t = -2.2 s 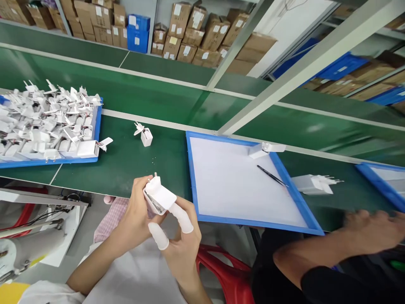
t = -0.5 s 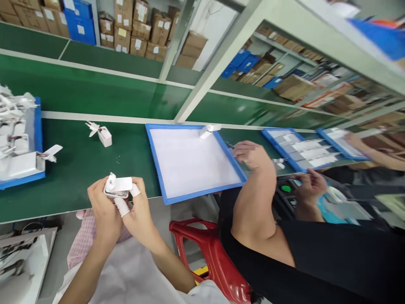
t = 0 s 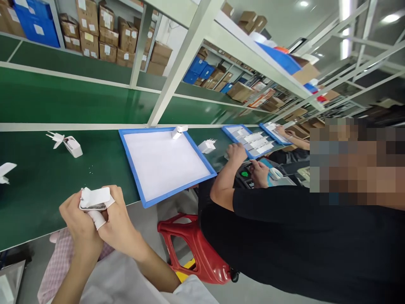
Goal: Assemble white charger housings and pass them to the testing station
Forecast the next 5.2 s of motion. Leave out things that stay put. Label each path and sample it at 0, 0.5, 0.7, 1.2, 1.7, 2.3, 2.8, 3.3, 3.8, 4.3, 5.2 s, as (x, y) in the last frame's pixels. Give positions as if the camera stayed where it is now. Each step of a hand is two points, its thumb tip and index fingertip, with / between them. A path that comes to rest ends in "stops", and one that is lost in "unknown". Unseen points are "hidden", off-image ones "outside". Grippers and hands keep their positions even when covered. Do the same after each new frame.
white charger housing with plug cap: (94, 200) (92, 197) (96, 196) (96, 192) (91, 191) (90, 192) (96, 195) (80, 194) (82, 197) (84, 203) (90, 197)
right hand: (93, 211)/(87, 198) (93, 205)/(91, 191) (96, 203)/(93, 189) (95, 200)/(90, 190) (89, 200)/(86, 190) (93, 200)/(95, 189) (91, 206)/(86, 196) (97, 190)/(99, 182) (91, 192)/(83, 187) (91, 195)/(85, 189) (92, 189)/(89, 187)

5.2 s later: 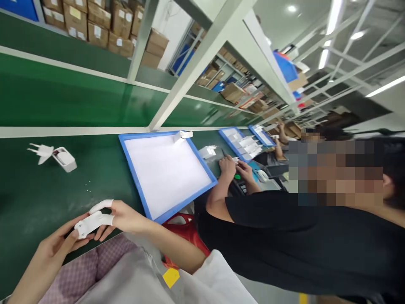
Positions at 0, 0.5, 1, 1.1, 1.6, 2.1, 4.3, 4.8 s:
white charger housing with plug cap: (88, 225) (86, 226) (87, 225) (86, 226) (83, 218) (91, 216) (213, 146) (209, 153)
right hand: (92, 220)/(87, 214) (99, 219)/(97, 212) (96, 224)/(99, 208) (97, 223)/(98, 207) (102, 225)/(89, 214) (104, 230)/(97, 212) (209, 144)/(211, 144) (202, 165)/(200, 153)

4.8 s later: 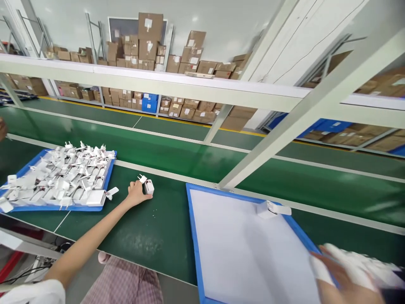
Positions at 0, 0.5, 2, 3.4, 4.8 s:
white charger housing with plug cap: (148, 187) (141, 211) (138, 256) (141, 254) (140, 250)
left hand: (151, 196)/(145, 182) (145, 221)/(139, 206) (135, 258)/(137, 247) (138, 259)/(137, 248) (134, 247)/(133, 248)
right hand: (302, 260)/(301, 240) (151, 240)/(152, 224) (141, 257)/(139, 244) (143, 257)/(144, 242) (155, 253)/(148, 236)

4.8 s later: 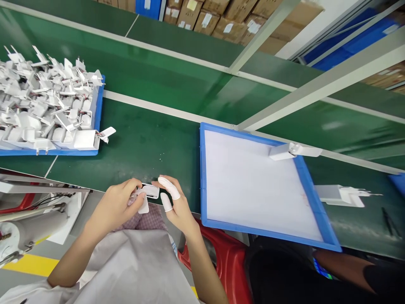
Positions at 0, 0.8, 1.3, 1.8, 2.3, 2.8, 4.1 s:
left hand: (142, 192)/(140, 192) (141, 179)/(140, 183) (144, 181)/(143, 184) (140, 182)/(140, 184) (141, 198)/(143, 199) (145, 201)/(146, 202) (149, 205)/(150, 184)
right hand: (165, 194)/(158, 180) (172, 204)/(155, 193) (185, 200)/(186, 184) (162, 201)/(163, 187) (163, 201)/(162, 187) (165, 200)/(162, 188) (156, 204)/(152, 191)

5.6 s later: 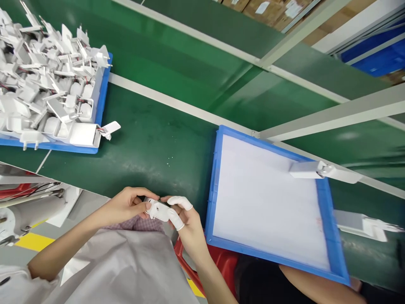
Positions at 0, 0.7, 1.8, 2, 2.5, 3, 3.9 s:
white charger housing with plug cap: (159, 211) (157, 210) (155, 210) (153, 210) (153, 211) (151, 212) outside
left hand: (154, 204)/(160, 200) (153, 202)/(161, 201) (152, 210)/(159, 202) (150, 209)/(157, 199) (151, 210)/(155, 200) (152, 211)/(155, 201) outside
right hand: (167, 208)/(165, 205) (161, 202)/(163, 200) (160, 213)/(162, 205) (164, 216)/(160, 216) (161, 222)/(155, 212) (154, 218)/(148, 205) (200, 279)/(171, 273)

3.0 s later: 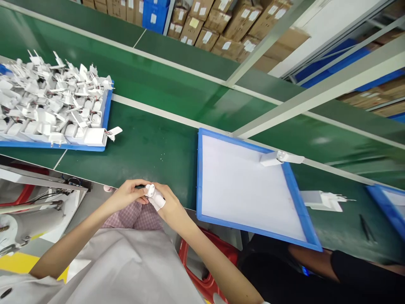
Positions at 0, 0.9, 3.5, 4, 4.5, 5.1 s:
white charger housing with plug cap: (151, 192) (183, 239) (334, 211) stops
white charger housing with plug cap: (274, 158) (274, 158) (203, 176) (147, 185) (146, 189) (146, 191)
left hand: (152, 188)/(154, 186) (196, 262)/(199, 223) (165, 192)/(169, 185) (147, 180)/(145, 182) (144, 195)/(143, 195) (146, 194)/(144, 194)
right hand: (154, 198)/(149, 185) (187, 217)/(168, 220) (199, 178)/(216, 170) (152, 194)/(152, 186) (153, 195)/(148, 188) (153, 196)/(148, 187)

